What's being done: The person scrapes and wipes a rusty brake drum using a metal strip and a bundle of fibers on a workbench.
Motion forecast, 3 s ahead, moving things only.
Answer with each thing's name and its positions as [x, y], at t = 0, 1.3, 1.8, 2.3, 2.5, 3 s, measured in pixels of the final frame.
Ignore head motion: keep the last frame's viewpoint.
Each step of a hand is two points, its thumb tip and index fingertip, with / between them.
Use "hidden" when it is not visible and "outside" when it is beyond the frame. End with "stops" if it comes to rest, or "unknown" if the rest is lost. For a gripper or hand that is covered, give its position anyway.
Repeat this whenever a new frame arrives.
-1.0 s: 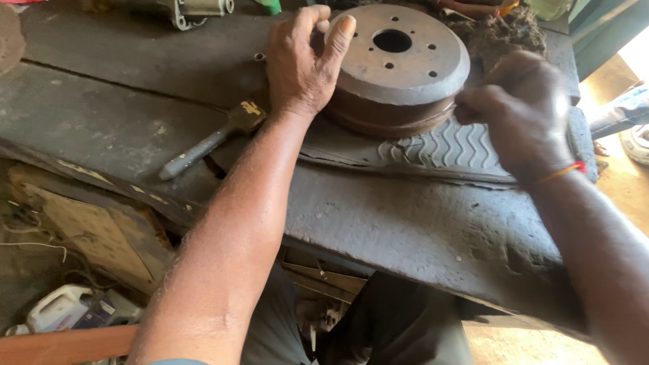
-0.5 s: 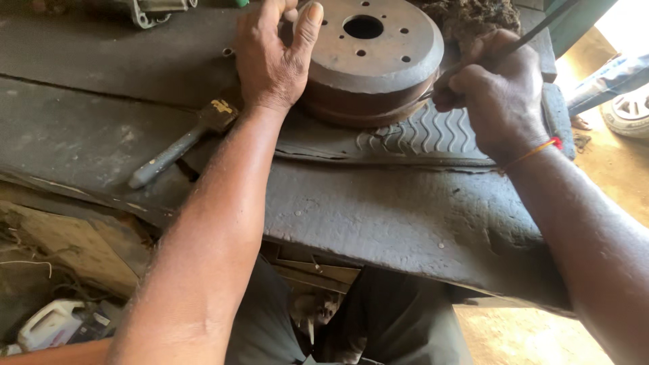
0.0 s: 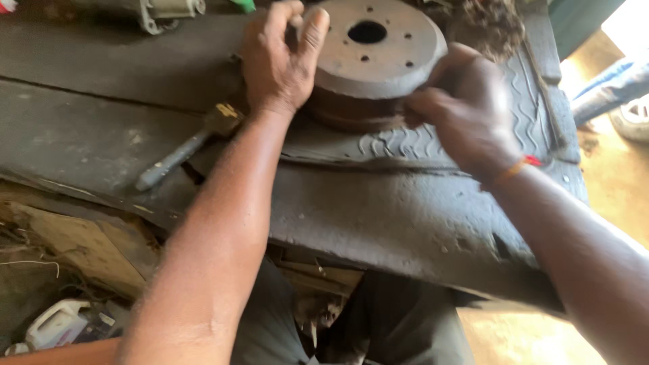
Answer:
right hand: [413, 96]/[425, 87] [401, 81]/[390, 85] [421, 66]/[421, 51] [477, 67]/[481, 38] [481, 63]/[485, 33] [472, 76]/[463, 69]

